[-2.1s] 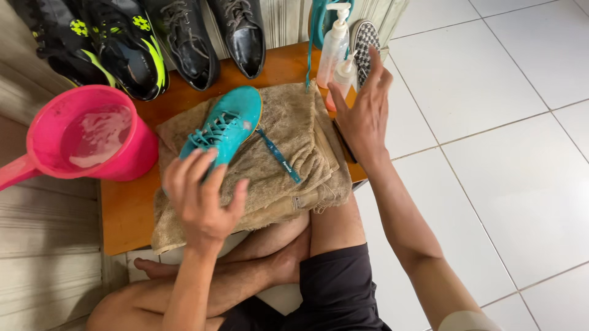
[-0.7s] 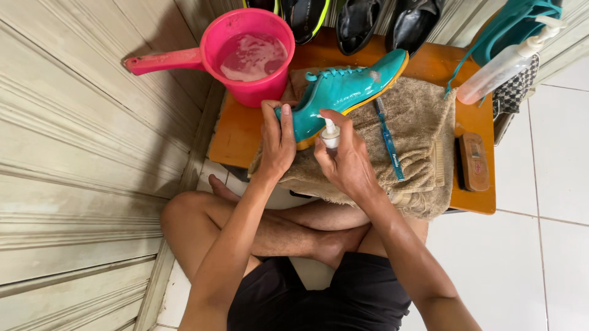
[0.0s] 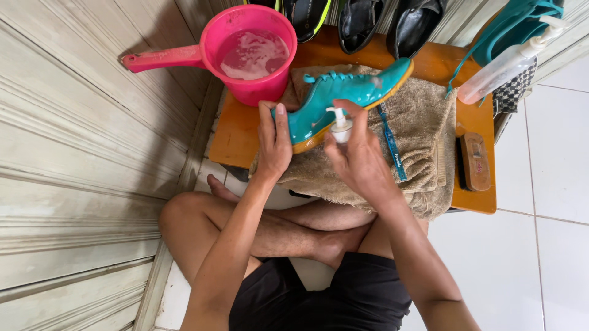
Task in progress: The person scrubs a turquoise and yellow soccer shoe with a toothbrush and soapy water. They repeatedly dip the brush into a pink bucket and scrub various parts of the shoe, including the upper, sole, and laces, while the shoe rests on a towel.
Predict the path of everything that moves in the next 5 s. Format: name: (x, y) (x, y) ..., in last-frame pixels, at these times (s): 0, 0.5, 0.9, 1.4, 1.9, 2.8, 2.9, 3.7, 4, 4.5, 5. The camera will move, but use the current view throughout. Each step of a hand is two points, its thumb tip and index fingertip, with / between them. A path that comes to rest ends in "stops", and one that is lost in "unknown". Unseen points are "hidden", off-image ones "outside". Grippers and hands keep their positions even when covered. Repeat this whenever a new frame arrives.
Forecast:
small pump bottle of pink soap: (342, 133) (348, 122) (347, 121) (366, 116) (364, 116) (547, 105) (549, 108) (507, 110) stops
blue toothbrush: (391, 142) (391, 142) (391, 142) (391, 142) (391, 142) (391, 142) (391, 142) (391, 142) (390, 139) (346, 141) (335, 137)
left hand: (276, 111)/(284, 112) (279, 107)/(288, 114) (278, 106)/(288, 114) (279, 107)/(286, 112) (278, 108)/(284, 107) (274, 108)/(259, 102) (274, 105)/(261, 98) (271, 114)/(276, 114) (277, 112)/(283, 105) (277, 111)/(286, 114) (277, 111)/(287, 113)
right hand: (331, 138)/(338, 101) (337, 123)/(339, 94) (337, 121)/(340, 87) (359, 117)/(365, 83) (359, 118)/(364, 85) (552, 98)/outside (548, 102)/outside (489, 112)/(516, 115) (388, 149)/(400, 147) (352, 148)/(351, 149) (340, 145)/(341, 145)

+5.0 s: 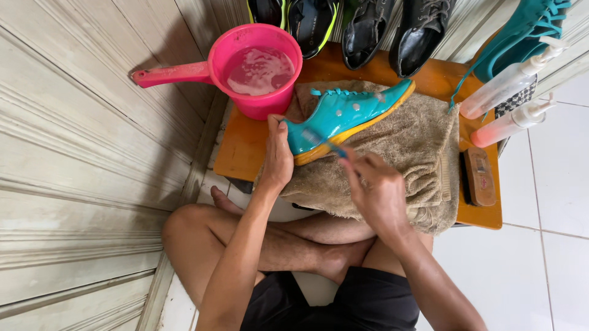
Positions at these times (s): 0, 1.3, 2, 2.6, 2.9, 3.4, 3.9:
blue toothbrush: (338, 152) (339, 160) (358, 145) (337, 163) (338, 172) (320, 148) (338, 170)
left hand: (280, 125)/(290, 126) (281, 128)/(295, 129) (281, 130)/(292, 134) (281, 129)/(296, 131) (281, 129)/(300, 132) (287, 128)/(298, 113) (283, 127)/(299, 133)
right hand: (342, 159)/(344, 159) (337, 163)/(333, 157) (349, 162)/(345, 154) (355, 155)/(354, 146) (347, 157)/(346, 147) (325, 156)/(322, 144) (341, 178)/(336, 166)

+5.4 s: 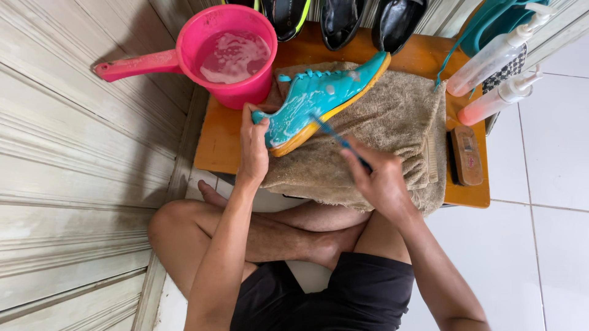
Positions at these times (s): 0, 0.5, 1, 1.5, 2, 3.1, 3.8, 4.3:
turquoise and yellow soccer shoe: (318, 102) (326, 110) (327, 107) (327, 109) (326, 109) (328, 108) (334, 114) (330, 109)
blue toothbrush: (341, 142) (342, 117) (346, 132) (359, 121) (350, 122) (386, 120) (382, 117) (339, 130)
left hand: (267, 120)/(267, 120) (271, 125)/(275, 120) (270, 119)/(272, 108) (272, 122)/(273, 113) (268, 124)/(270, 116) (276, 119)/(274, 113) (281, 124)/(283, 106) (258, 112)/(273, 101)
right hand: (343, 154)/(341, 144) (345, 125)/(339, 116) (345, 142)/(342, 132) (360, 133)/(358, 126) (363, 118)/(361, 111) (382, 130)/(385, 120) (384, 126)/(382, 121) (339, 143)/(343, 131)

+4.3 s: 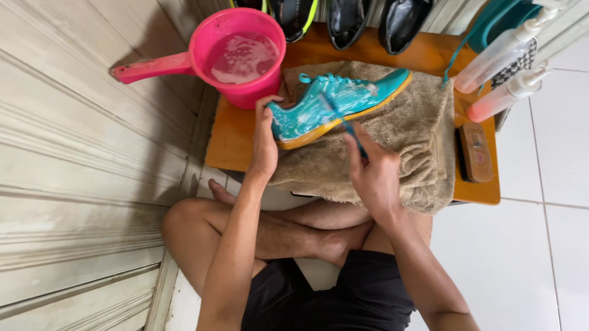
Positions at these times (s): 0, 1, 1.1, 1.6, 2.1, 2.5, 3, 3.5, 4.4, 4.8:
blue toothbrush: (346, 125) (313, 135) (310, 155) (312, 146) (302, 121) (338, 127) (345, 139) (346, 116) (373, 119) (381, 118)
left hand: (267, 109)/(281, 99) (268, 110)/(283, 106) (269, 111)/(285, 107) (271, 113)/(283, 105) (262, 114)/(284, 108) (267, 112)/(285, 109) (275, 109)/(280, 108) (276, 112)/(279, 111) (282, 113)/(285, 111) (276, 103)/(280, 101)
right hand: (347, 138)/(350, 126) (322, 147)/(322, 135) (316, 160)/(313, 153) (317, 150)/(315, 143) (312, 129)/(313, 121) (342, 138)/(339, 131) (345, 152)/(347, 144) (349, 124)/(343, 118) (374, 125)/(371, 120) (383, 130)/(381, 120)

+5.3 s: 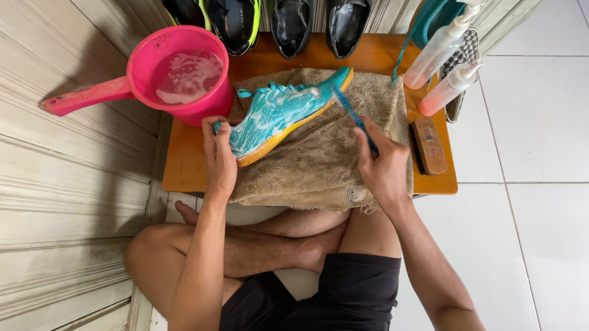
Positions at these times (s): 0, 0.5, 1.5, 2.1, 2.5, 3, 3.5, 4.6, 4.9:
turquoise and yellow soccer shoe: (281, 113) (294, 125) (298, 132) (291, 127) (293, 124) (291, 121) (294, 126) (291, 121) (291, 120)
blue toothbrush: (356, 120) (371, 130) (382, 119) (387, 131) (373, 134) (363, 137) (354, 144) (296, 151) (291, 141)
left hand: (223, 125)/(227, 125) (241, 129)/(239, 111) (242, 137)/(242, 124) (235, 122)/(241, 122) (235, 117)/(243, 119) (234, 115)/(242, 118) (236, 125)/(242, 123) (221, 125)/(233, 117) (218, 130)/(236, 118)
right hand: (356, 130)/(359, 120) (370, 142)/(373, 134) (382, 127)/(380, 121) (386, 143)/(381, 134) (375, 145)/(372, 135) (365, 151)/(365, 140) (355, 154)/(356, 146) (297, 163)/(299, 150) (290, 154)/(290, 141)

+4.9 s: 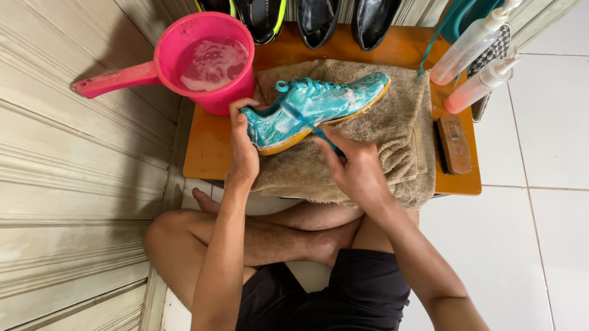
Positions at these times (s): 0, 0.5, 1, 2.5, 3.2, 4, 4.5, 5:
turquoise and yellow soccer shoe: (315, 109) (314, 109) (312, 109) (312, 106) (325, 113) (321, 120) stops
blue toothbrush: (315, 130) (285, 141) (286, 160) (376, 120) (390, 138) (407, 142) (398, 132) (411, 121)
left hand: (242, 115)/(259, 104) (241, 113)/(256, 104) (242, 115)/(258, 107) (256, 114)/(258, 109) (273, 115)/(269, 97) (268, 127)/(268, 111) (276, 133)/(275, 113) (273, 133)/(273, 112)
right hand: (313, 142)/(314, 129) (288, 152)/(288, 140) (294, 168)/(291, 159) (375, 133)/(378, 123) (386, 146)/(386, 140) (406, 153)/(403, 147) (399, 135)/(399, 132) (412, 127)/(412, 124)

